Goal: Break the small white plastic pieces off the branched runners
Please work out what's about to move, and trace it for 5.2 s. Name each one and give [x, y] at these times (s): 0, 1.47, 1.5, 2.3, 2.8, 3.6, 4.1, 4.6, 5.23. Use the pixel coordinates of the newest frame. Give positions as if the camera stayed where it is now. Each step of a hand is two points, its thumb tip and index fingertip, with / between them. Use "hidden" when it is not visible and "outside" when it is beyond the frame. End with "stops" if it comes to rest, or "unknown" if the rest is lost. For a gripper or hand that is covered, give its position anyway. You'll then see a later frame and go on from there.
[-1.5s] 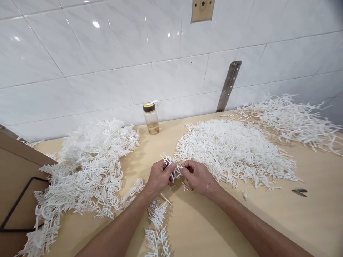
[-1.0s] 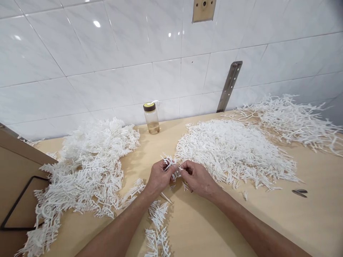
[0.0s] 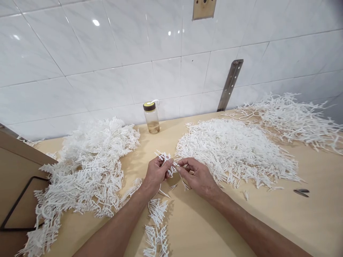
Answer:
white branched plastic runner: [161, 190] [162, 191] [162, 191] [159, 184] [157, 182] [161, 183] [159, 184] [161, 186] [157, 181]
left hand: [176, 159]/[170, 166] [174, 160]/[171, 165] [174, 159]/[171, 165] [159, 150]/[164, 157] [158, 149]/[163, 156] [158, 150]/[167, 151] [163, 152]/[166, 156] [172, 158]/[168, 164] [155, 147]/[154, 153]
right hand: [179, 168]/[178, 167] [185, 167]/[186, 169] [186, 167]/[187, 169] [178, 171]/[178, 178] [187, 167]/[180, 162] [180, 172]/[176, 169] [183, 174]/[174, 158] [183, 174]/[175, 162] [168, 194]/[162, 187]

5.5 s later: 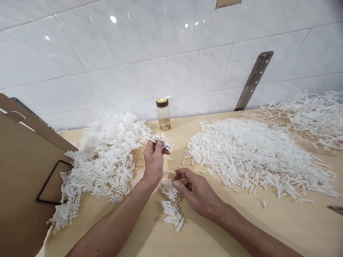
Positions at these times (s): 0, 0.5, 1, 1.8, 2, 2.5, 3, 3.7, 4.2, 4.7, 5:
white branched plastic runner: [166, 173] [165, 173] [171, 171] [172, 163] [169, 166] [167, 166] [167, 166] [167, 162] [164, 162] [165, 156] [166, 153]
left hand: [162, 139]/[162, 144] [159, 137]/[157, 141] [158, 144]/[154, 147] [171, 168]/[172, 169] [177, 185]/[176, 185] [180, 170]/[181, 177] [174, 167]/[174, 172] [174, 166]/[172, 167] [170, 165]/[168, 169] [175, 159]/[172, 164] [176, 158]/[174, 161]
right hand: [176, 184]/[174, 176] [181, 179]/[180, 171] [187, 166]/[188, 165] [185, 169]/[185, 167] [187, 168]/[186, 165] [186, 170]/[182, 167] [187, 167]/[183, 169] [191, 155]/[186, 158] [174, 165]/[177, 166] [177, 156]/[179, 157] [176, 157]/[178, 157]

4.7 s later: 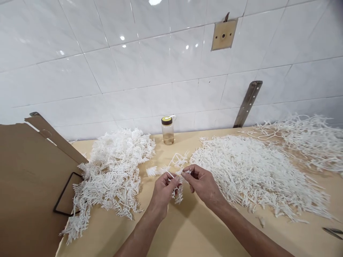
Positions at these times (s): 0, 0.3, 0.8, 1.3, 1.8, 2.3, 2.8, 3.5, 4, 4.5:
white branched plastic runner: [171, 172] [172, 169] [171, 168] [170, 173] [165, 175] [161, 178] [163, 177] [165, 174] [169, 167] [171, 168]
left hand: [180, 176]/[177, 180] [181, 175]/[179, 177] [176, 176]/[176, 173] [179, 184]/[184, 179] [170, 176]/[172, 190] [174, 177]/[174, 182] [178, 177]/[179, 183] [182, 172]/[179, 177] [184, 172]/[184, 176] [180, 171]/[182, 173]
right hand: [182, 173]/[183, 174] [181, 173]/[183, 173] [186, 167]/[186, 178] [182, 172]/[181, 183] [177, 177]/[177, 183] [180, 176]/[180, 182] [181, 177]/[184, 183] [187, 176]/[184, 179] [191, 174]/[190, 176] [191, 174]/[189, 175]

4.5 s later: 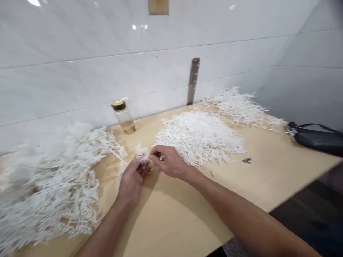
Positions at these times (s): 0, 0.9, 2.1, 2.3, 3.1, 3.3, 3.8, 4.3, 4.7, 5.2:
white branched plastic runner: [130, 158] [127, 165] [124, 165] [124, 165] [120, 166] stops
left hand: [140, 158]/[144, 159] [145, 167]/[144, 165] [144, 163]/[143, 173] [144, 163]/[145, 173] [138, 159]/[141, 171] [139, 160]/[141, 172] [141, 161]/[142, 170] [139, 160]/[141, 170] [135, 158]/[140, 161] [139, 160]/[144, 164]
right hand: [152, 158]/[151, 160] [151, 160]/[152, 162] [151, 166]/[152, 168] [151, 165]/[151, 168] [146, 164]/[146, 163] [144, 164]/[145, 165] [146, 162]/[147, 163] [157, 156]/[157, 157] [151, 159]/[149, 159] [144, 162]/[145, 158]

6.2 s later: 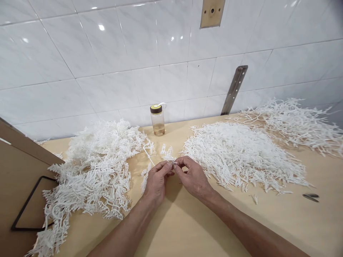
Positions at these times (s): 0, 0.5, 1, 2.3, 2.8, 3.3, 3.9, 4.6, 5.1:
left hand: [173, 162]/[173, 166] [176, 165]/[173, 173] [170, 161]/[172, 164] [179, 166]/[182, 165] [174, 164]/[176, 165] [175, 163]/[175, 165] [176, 164]/[175, 169] [175, 164]/[172, 169] [174, 162]/[172, 172]
right hand: [176, 166]/[174, 169] [177, 169]/[178, 173] [194, 157]/[192, 156] [177, 166]/[174, 167] [178, 164]/[178, 166] [177, 165]/[177, 167] [179, 167]/[179, 170] [178, 170]/[179, 174] [191, 162]/[186, 160]

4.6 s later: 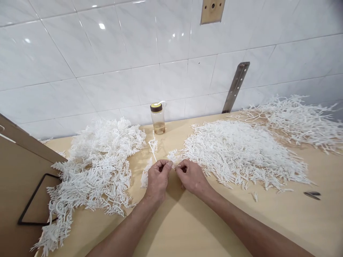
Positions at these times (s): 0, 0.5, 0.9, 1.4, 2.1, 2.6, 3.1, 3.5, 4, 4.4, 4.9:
white branched plastic runner: [156, 159] [158, 160] [160, 160] [165, 162] [159, 163] [154, 161] [156, 161] stops
left hand: [175, 162]/[171, 167] [174, 160]/[172, 170] [176, 162]/[175, 169] [179, 162]/[182, 175] [178, 163]/[175, 170] [172, 161]/[168, 169] [175, 160]/[175, 165] [176, 161]/[176, 167] [177, 163]/[173, 171] [173, 160]/[172, 165] [177, 163]/[174, 169]
right hand: [177, 168]/[179, 172] [190, 160]/[186, 158] [179, 165]/[179, 168] [183, 165]/[182, 169] [181, 167]/[183, 171] [176, 176]/[175, 181] [185, 167]/[181, 165] [180, 168]/[179, 171] [179, 170]/[177, 176] [176, 185]/[176, 191] [200, 154]/[196, 151]

